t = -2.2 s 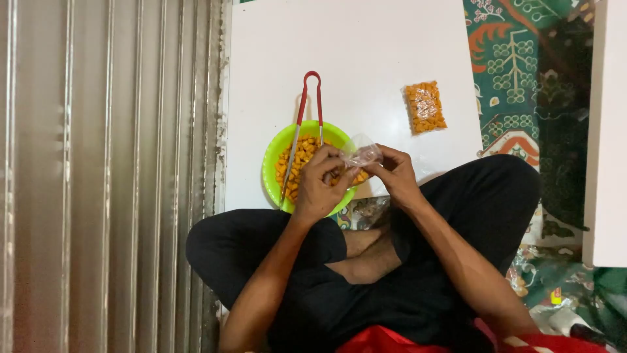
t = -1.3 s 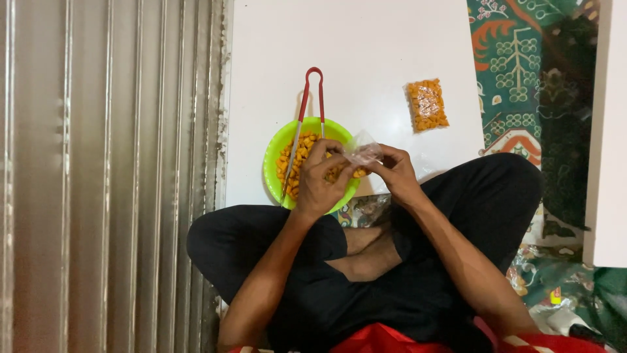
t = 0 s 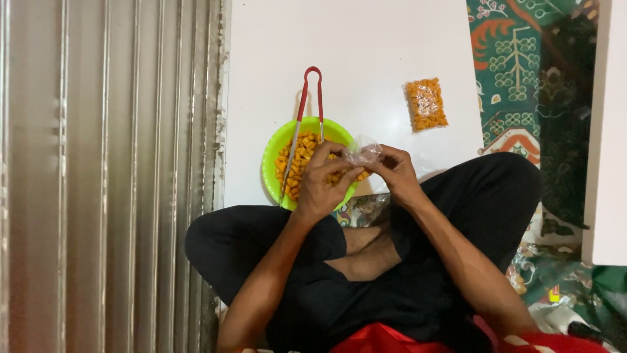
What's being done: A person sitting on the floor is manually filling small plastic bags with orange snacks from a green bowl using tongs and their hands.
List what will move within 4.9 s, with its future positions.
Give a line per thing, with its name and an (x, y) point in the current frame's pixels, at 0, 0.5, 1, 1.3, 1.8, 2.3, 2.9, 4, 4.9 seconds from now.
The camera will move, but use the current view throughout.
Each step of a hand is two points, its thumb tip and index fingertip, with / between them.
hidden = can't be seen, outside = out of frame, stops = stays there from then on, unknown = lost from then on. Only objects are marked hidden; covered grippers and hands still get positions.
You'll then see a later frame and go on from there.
left hand: (361, 168)/(356, 169) (361, 168)/(351, 171) (362, 168)/(354, 171) (358, 165)/(351, 168) (358, 164)/(349, 166) (359, 165)/(351, 167) (350, 164)/(344, 164) (353, 161)/(347, 165) (352, 154)/(344, 158)

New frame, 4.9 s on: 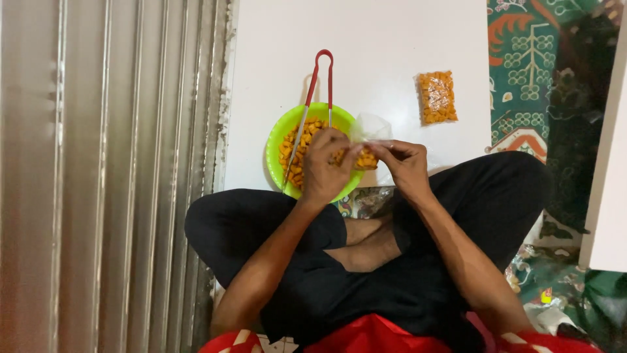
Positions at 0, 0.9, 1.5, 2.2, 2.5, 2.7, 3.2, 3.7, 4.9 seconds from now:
open clear plastic snack bag: (367, 145) (368, 143) (370, 142) (360, 156) (359, 153) (358, 147) (359, 154) (362, 149) (374, 144)
left hand: (360, 144)/(352, 148) (352, 139)/(352, 144) (365, 158)/(361, 131) (346, 155)/(344, 146) (335, 144)/(338, 139) (337, 144)/(338, 139) (346, 154)/(339, 150) (374, 175)/(363, 154) (332, 162)/(295, 123)
right hand: (369, 147)/(369, 146) (369, 152)/(371, 140) (364, 158)/(370, 132) (366, 166)/(366, 131) (367, 161)/(371, 124) (375, 142)/(369, 120) (373, 136)/(362, 125) (379, 132)/(368, 124) (391, 130)/(376, 125)

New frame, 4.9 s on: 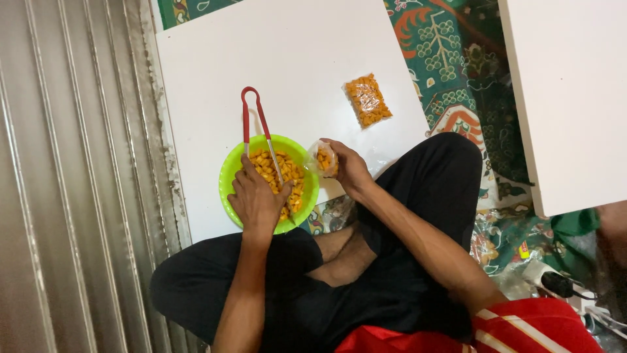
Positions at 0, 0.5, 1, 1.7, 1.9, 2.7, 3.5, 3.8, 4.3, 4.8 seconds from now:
red-handled metal tongs: (259, 146) (211, 129) (248, 164) (250, 168) (248, 166) (222, 192) (231, 194) (213, 181) (262, 173) (210, 188)
open clear plastic snack bag: (323, 159) (326, 158) (330, 165) (328, 163) (329, 162) (327, 163) (331, 163) (336, 158) (332, 160) (327, 162)
left hand: (289, 185)/(243, 157) (262, 163)/(215, 138) (284, 173)/(261, 162) (278, 173)/(265, 158) (280, 173)/(266, 159) (278, 177)/(255, 172) (289, 179)/(270, 173) (266, 171)/(236, 156) (287, 176)/(277, 162) (264, 176)/(245, 169)

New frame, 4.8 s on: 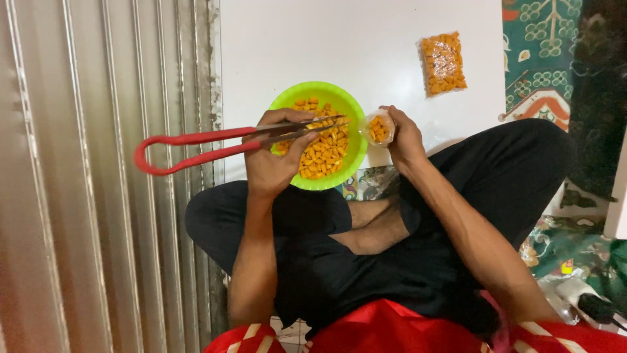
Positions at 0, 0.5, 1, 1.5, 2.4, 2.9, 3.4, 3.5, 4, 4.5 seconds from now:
red-handled metal tongs: (261, 136) (276, 151) (300, 127) (307, 120) (252, 131) (318, 133) (317, 130) (313, 128) (247, 139) (323, 123)
open clear plastic snack bag: (378, 128) (378, 131) (394, 124) (384, 127) stops
left hand: (319, 133)/(301, 121) (346, 147)/(324, 131) (335, 137)/(317, 111) (339, 131)/(329, 116) (317, 128)/(287, 106) (341, 130)/(334, 115) (340, 130)/(336, 120) (339, 129)/(335, 121) (311, 132)/(293, 120) (346, 134)/(337, 119)

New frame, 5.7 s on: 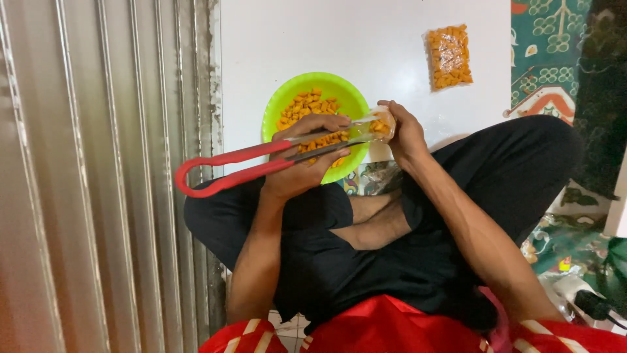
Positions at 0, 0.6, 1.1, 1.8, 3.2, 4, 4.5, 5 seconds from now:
red-handled metal tongs: (294, 153) (316, 92) stops
open clear plastic snack bag: (379, 126) (403, 100) (385, 94) (368, 124) (376, 124) (378, 123) (376, 128) (373, 130)
left hand: (351, 146)/(335, 129) (336, 121)/(304, 103) (347, 122)/(317, 99) (358, 135)/(351, 120) (370, 146)/(370, 137) (368, 141)/(366, 138) (377, 152)/(376, 143) (376, 159)/(369, 153)
right hand: (396, 101)/(382, 102) (422, 103)/(406, 82) (405, 117)/(396, 77) (379, 119)/(381, 107) (400, 105)/(386, 85) (392, 101)/(379, 91) (385, 105)/(373, 96) (379, 110)/(366, 101)

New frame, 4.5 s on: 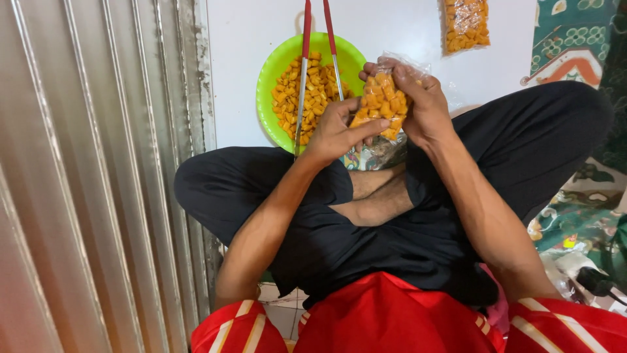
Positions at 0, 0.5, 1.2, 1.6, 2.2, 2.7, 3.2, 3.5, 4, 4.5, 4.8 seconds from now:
open clear plastic snack bag: (384, 100) (380, 102) (357, 81) (358, 83) (354, 96) (381, 73) (382, 78) (378, 80) stops
left hand: (384, 127)/(383, 117) (383, 135)/(376, 128) (363, 104)/(359, 93) (360, 98)/(350, 68) (334, 82)/(341, 66) (359, 98)/(350, 83) (362, 104)/(356, 92) (359, 100)/(353, 94) (366, 105)/(352, 87) (359, 101)/(355, 85) (359, 102)/(353, 91)
right hand: (395, 73)/(382, 62) (388, 79)/(374, 69) (377, 104)/(378, 72) (371, 99)/(375, 79) (366, 107)/(368, 95) (396, 81)/(398, 70) (381, 87)/(389, 68) (380, 90)/(386, 71) (385, 86)/(389, 65) (370, 99)/(380, 78) (376, 92)/(381, 77)

